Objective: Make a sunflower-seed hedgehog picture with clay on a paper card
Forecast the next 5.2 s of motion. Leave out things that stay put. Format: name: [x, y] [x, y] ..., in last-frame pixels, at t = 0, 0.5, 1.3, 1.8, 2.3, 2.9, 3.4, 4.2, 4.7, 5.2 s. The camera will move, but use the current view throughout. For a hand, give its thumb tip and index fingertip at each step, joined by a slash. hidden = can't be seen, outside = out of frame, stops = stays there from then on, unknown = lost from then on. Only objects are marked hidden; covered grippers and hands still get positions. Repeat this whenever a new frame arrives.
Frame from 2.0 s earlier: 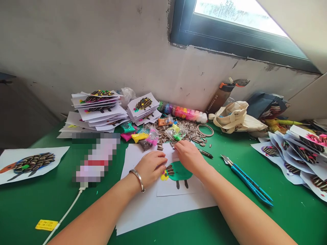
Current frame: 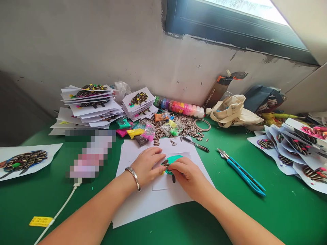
striped sunflower seed: [173, 143] [173, 143] [173, 143] [173, 143] [175, 143] [182, 154] [168, 162] [171, 158] stops
left hand: [164, 166]/[167, 157] [165, 168]/[167, 157] [164, 169]/[167, 157] [166, 167]/[167, 157] [164, 160]/[166, 155] [164, 160]/[166, 155] [172, 164]/[173, 171] [163, 161]/[167, 160] [164, 164]/[167, 161] [164, 165]/[167, 163]
right hand: [175, 170]/[167, 171] [175, 168]/[168, 173] [175, 169]/[173, 176] [180, 146]/[177, 149] [182, 146]/[174, 146] [184, 153]/[181, 153] [175, 164]/[167, 165] [175, 157]/[171, 159] [175, 158]/[171, 161] [173, 159]/[171, 164]

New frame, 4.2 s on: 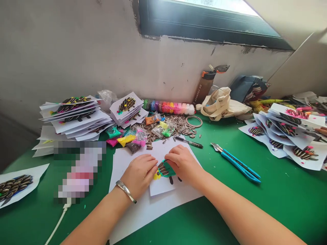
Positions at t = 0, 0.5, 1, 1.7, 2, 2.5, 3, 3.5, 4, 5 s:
striped sunflower seed: hidden hidden hidden hidden hidden hidden hidden [168, 149] [172, 160] [165, 164]
right hand: [169, 159]/[165, 162] [169, 161]/[165, 164] [167, 162]/[166, 167] [171, 161]/[171, 168] [171, 160]/[170, 166] [173, 139]/[171, 143] [149, 149]/[151, 151] [172, 148]/[170, 151] [176, 161]/[172, 164] [169, 163]/[165, 168]

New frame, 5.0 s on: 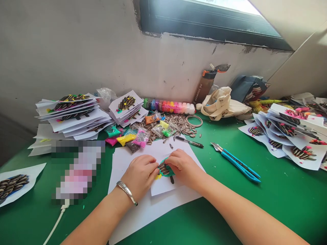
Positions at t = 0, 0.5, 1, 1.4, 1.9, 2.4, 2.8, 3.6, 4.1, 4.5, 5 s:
striped sunflower seed: [171, 146] [171, 146] [171, 146] [171, 146] [171, 145] [168, 166] stops
left hand: [156, 168]/[160, 170] [157, 168]/[160, 170] [156, 169]/[160, 170] [156, 168]/[160, 170] [156, 168]/[160, 170] [157, 168]/[161, 169] [155, 167]/[160, 168] [155, 166]/[160, 168] [155, 166]/[160, 167] [156, 166]/[160, 168] [160, 178]/[160, 170]
right hand: [169, 163]/[165, 167] [173, 161]/[171, 165] [171, 162]/[170, 168] [177, 149]/[174, 152] [175, 146]/[173, 148] [174, 165]/[169, 169] [172, 166]/[168, 168] [170, 166]/[168, 172] [173, 166]/[174, 172] [173, 166]/[174, 172] [177, 160]/[175, 163]

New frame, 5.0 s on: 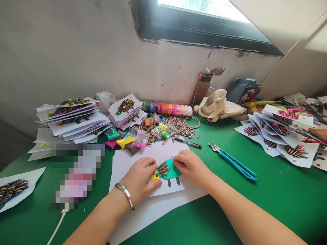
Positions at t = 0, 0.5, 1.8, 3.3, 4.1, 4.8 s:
right hand: [176, 161]/[174, 164] [151, 147]/[151, 151] [173, 172]/[169, 176] [174, 172]/[172, 177] [180, 141]/[174, 142] [179, 135]/[178, 139]

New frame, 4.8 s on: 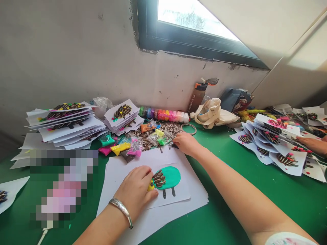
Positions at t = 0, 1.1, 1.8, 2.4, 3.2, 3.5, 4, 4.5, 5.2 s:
striped sunflower seed: [173, 143] [179, 170] [166, 185] [163, 186] [166, 186] [165, 186] [164, 185] [164, 186] hidden
left hand: [154, 189]/[155, 181] [155, 189]/[155, 184] [155, 190]/[155, 181] [155, 190]/[155, 181] [156, 189]/[155, 180] [155, 189]/[155, 180] [156, 189]/[156, 181] [156, 185]/[155, 182] [157, 194]/[158, 175]
right hand: [176, 142]/[175, 146] [181, 170]/[179, 167] [170, 184]/[167, 188] [169, 184]/[167, 190] [172, 186]/[169, 188] [171, 185]/[169, 190] [171, 185]/[167, 189] [179, 171]/[175, 174] [180, 169]/[177, 173]

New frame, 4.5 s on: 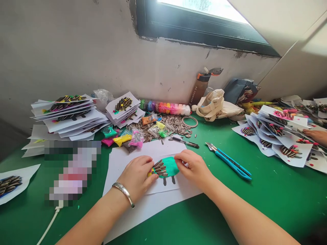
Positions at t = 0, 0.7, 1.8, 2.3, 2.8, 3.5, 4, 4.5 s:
striped sunflower seed: hidden hidden [197, 129] [189, 133] [169, 161] [163, 161] stops
left hand: [156, 173]/[155, 171] [157, 181]/[158, 165] [153, 185]/[152, 164] [150, 185]/[152, 164] [154, 187]/[153, 166] stops
right hand: [178, 161]/[174, 163] [179, 159]/[177, 163] [198, 131]/[197, 132] [193, 136]/[189, 137] [173, 162]/[167, 162] [167, 159]/[163, 161] [167, 160]/[163, 162] [166, 160]/[164, 163]

